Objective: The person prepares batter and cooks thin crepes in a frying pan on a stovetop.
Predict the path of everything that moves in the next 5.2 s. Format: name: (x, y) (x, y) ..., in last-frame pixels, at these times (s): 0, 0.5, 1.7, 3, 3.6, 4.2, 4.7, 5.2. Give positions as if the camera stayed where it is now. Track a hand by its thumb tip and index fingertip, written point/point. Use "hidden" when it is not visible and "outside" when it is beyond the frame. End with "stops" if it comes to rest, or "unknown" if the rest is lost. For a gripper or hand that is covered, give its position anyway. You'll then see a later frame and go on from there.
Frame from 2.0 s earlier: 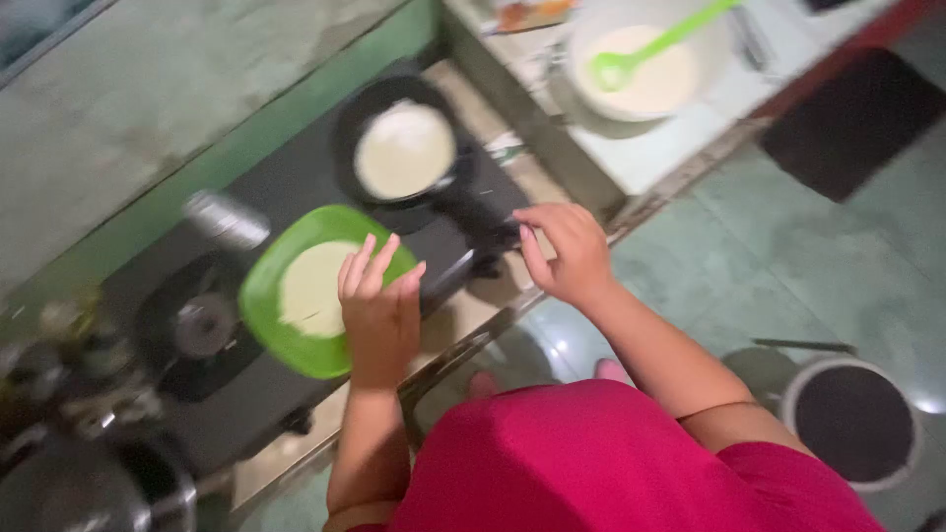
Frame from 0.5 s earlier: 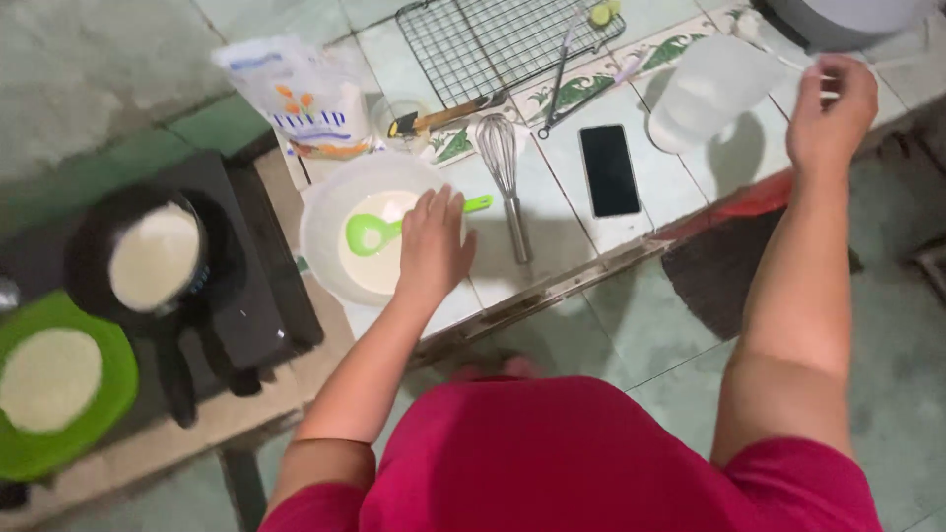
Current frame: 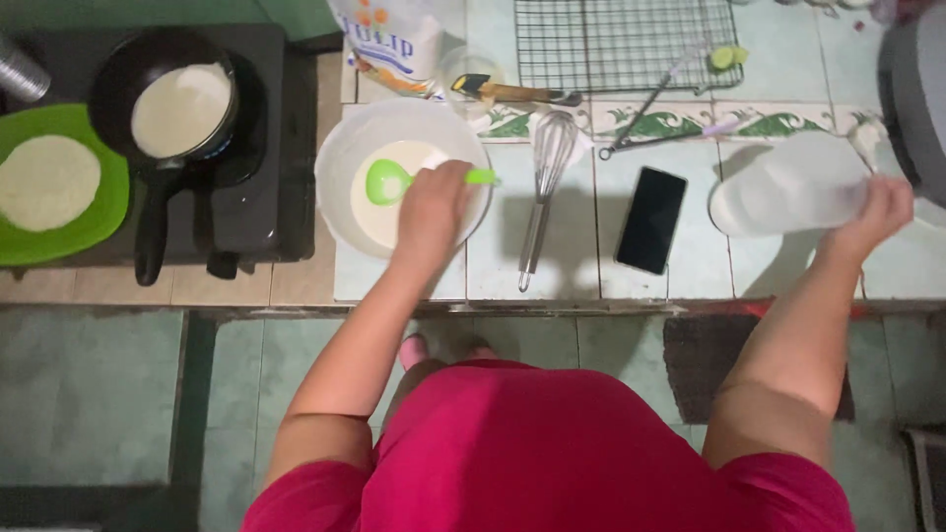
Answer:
green plastic ladle: (421, 179) (360, 186) (331, 183) (356, 201) (350, 184) (341, 201) (371, 216) (382, 191)
clear plastic measuring jug: (791, 185) (789, 189) (510, 175) (579, 143) (664, 159) (807, 209) (770, 213) (659, 160)
left hand: (469, 192)/(469, 169) (358, 184)/(340, 159) (296, 171)/(294, 155) (330, 190)/(325, 176) (330, 185)/(334, 177) (322, 207)/(324, 196) (354, 227)/(360, 218) (367, 209)/(375, 194)
right hand: (885, 176)/(884, 185) (891, 185)/(880, 203) (544, 138)/(552, 163) (643, 113)/(643, 142) (743, 165)/(732, 191) (889, 250)/(867, 271) (858, 266)/(845, 260) (729, 171)/(717, 189)

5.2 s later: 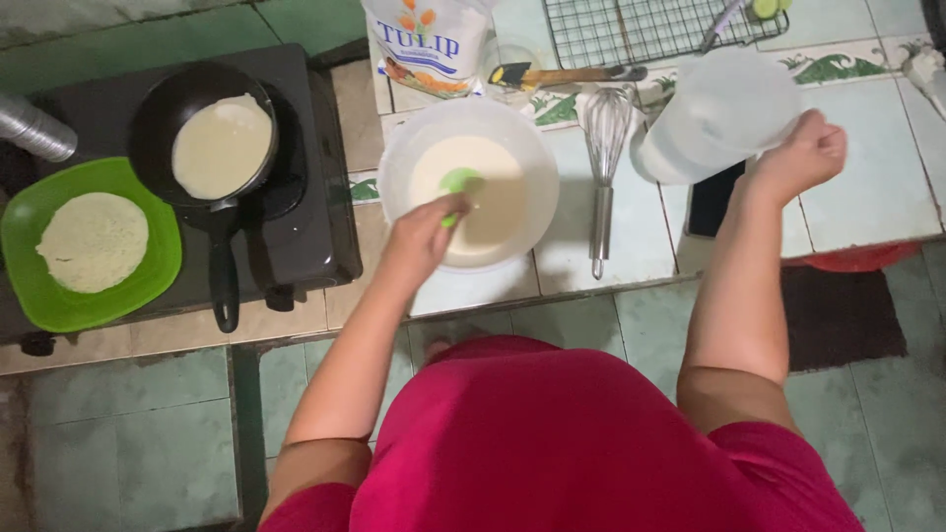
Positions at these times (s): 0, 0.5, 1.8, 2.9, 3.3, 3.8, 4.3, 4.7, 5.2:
green plastic ladle: (457, 197) (451, 206) (487, 113) (466, 172) (468, 145) (497, 131) (502, 125) (507, 147) (494, 154)
clear plastic measuring jug: (720, 115) outside (563, 22) stops
white plastic mixing bowl: (469, 183) (469, 183) (469, 183) (452, 170) (456, 167) (457, 164) stops
left hand: (455, 220)/(464, 202) (444, 232)/(461, 214) (475, 140)/(482, 127) (373, 146)/(372, 111) (378, 153)/(378, 124) (375, 155)/(375, 131) (374, 156)/(371, 131) stops
right hand: (813, 116)/(802, 136) outside (461, 138)/(444, 108) (473, 139)/(472, 165) (468, 117)/(465, 140) (495, 96)/(496, 126) (497, 89)/(501, 119) (506, 106)/(508, 134) (491, 118)/(496, 139)

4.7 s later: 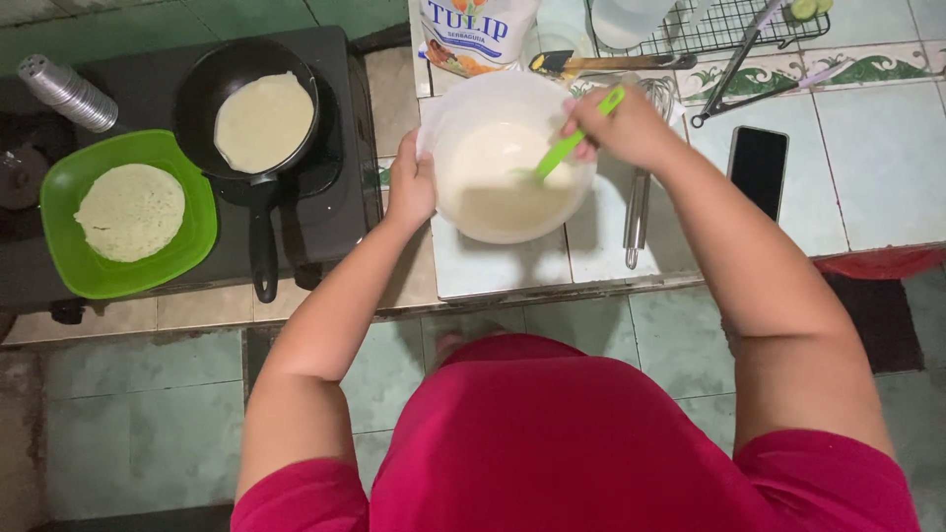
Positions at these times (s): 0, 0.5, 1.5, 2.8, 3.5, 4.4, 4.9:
green plastic ladle: (568, 145) (555, 151) (519, 130) (553, 137) (539, 160) (574, 126) (565, 146)
right hand: (570, 104)/(568, 132) (556, 116)/(557, 137) (525, 135)/(535, 136) (605, 174)/(595, 172) (569, 112)/(555, 144) (586, 62)/(579, 102) (573, 89)/(572, 127)

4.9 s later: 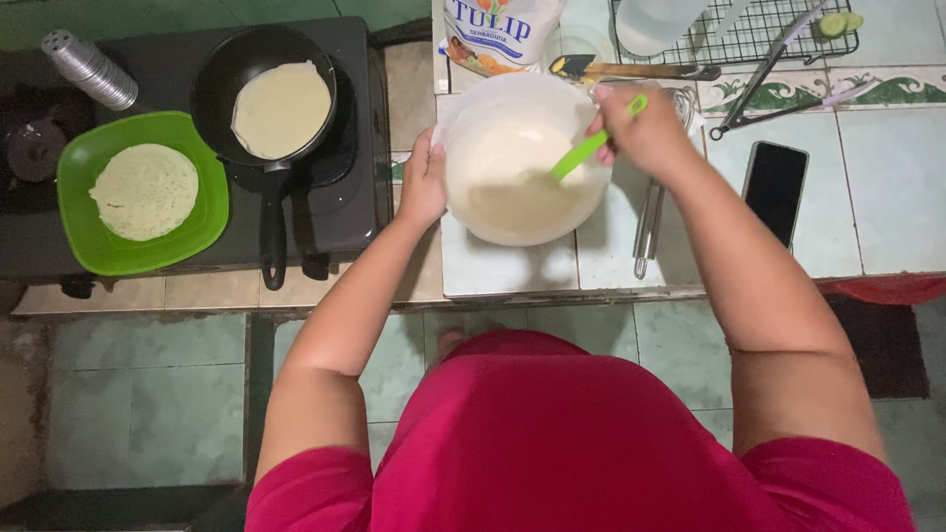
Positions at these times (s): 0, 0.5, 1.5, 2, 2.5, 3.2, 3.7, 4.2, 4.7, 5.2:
green plastic ladle: (587, 148) (532, 134) (551, 122) (502, 193) (528, 128) (552, 150) (576, 159) (582, 138) (572, 139) (570, 139)
right hand: (599, 90)/(595, 129) (550, 127)/(556, 140) (573, 97)/(564, 123) (513, 184)/(512, 191) (541, 105)/(540, 128) (577, 152)/(582, 163) (572, 152)/(593, 163) (625, 74)/(599, 125) (604, 88)/(588, 123) (604, 97)/(597, 113)

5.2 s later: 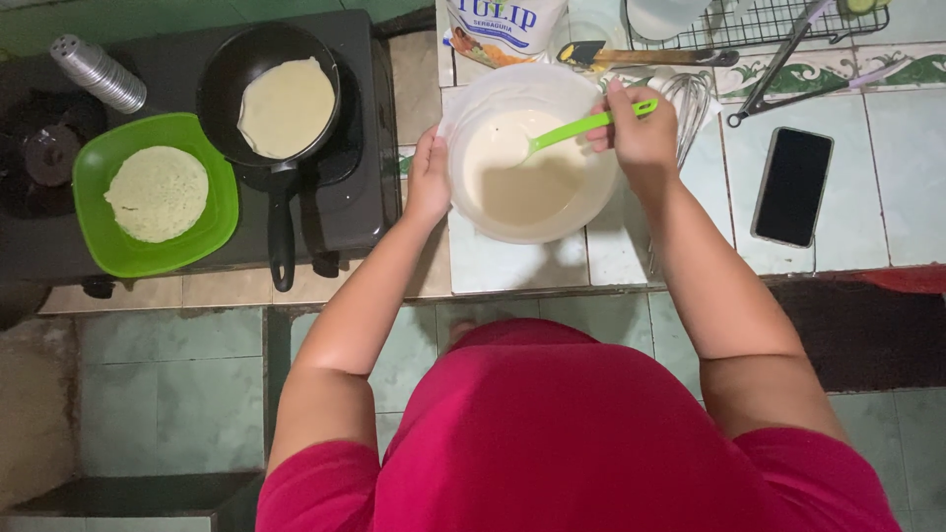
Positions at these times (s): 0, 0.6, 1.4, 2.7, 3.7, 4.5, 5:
right hand: (616, 83)/(608, 100) (518, 138)/(510, 133) (494, 143)/(491, 135) (502, 127)/(503, 124) (498, 115)/(498, 114) (555, 91)/(547, 86) (578, 99)/(573, 90)

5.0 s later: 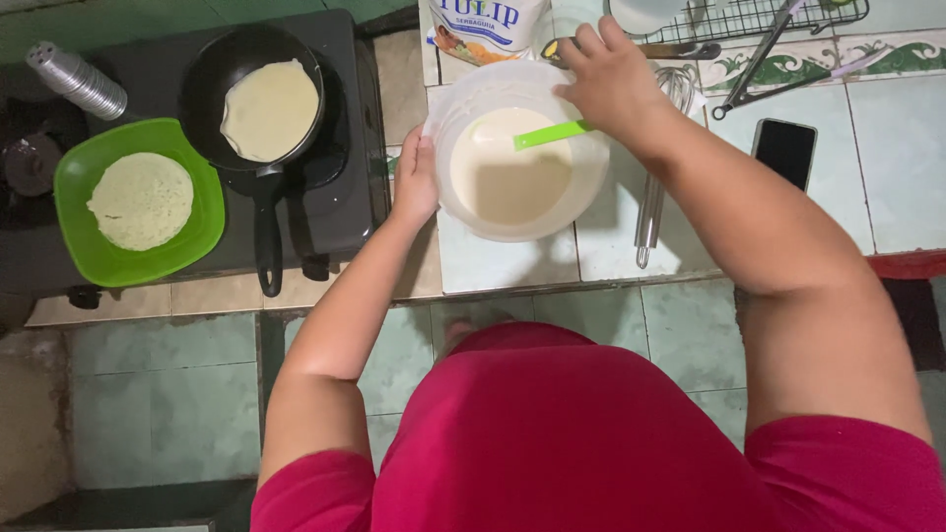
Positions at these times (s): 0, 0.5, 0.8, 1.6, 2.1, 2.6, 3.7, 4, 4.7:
left hand: (426, 138)/(435, 125) (422, 139)/(432, 128) (425, 140)/(431, 125) (394, 139)/(387, 124) (405, 157)/(387, 129) (420, 134)/(404, 96) (437, 146)/(422, 113) (439, 146)/(424, 111) (446, 167)/(432, 130)
right hand: (568, 97)/(564, 89) (584, 85)/(584, 77) (569, 106)/(571, 95) (642, 74)/(617, 44) (826, 141)/(817, 116) (714, 110)/(718, 82) (740, 98)/(736, 99) (739, 99)/(739, 80) (754, 90)/(751, 75)

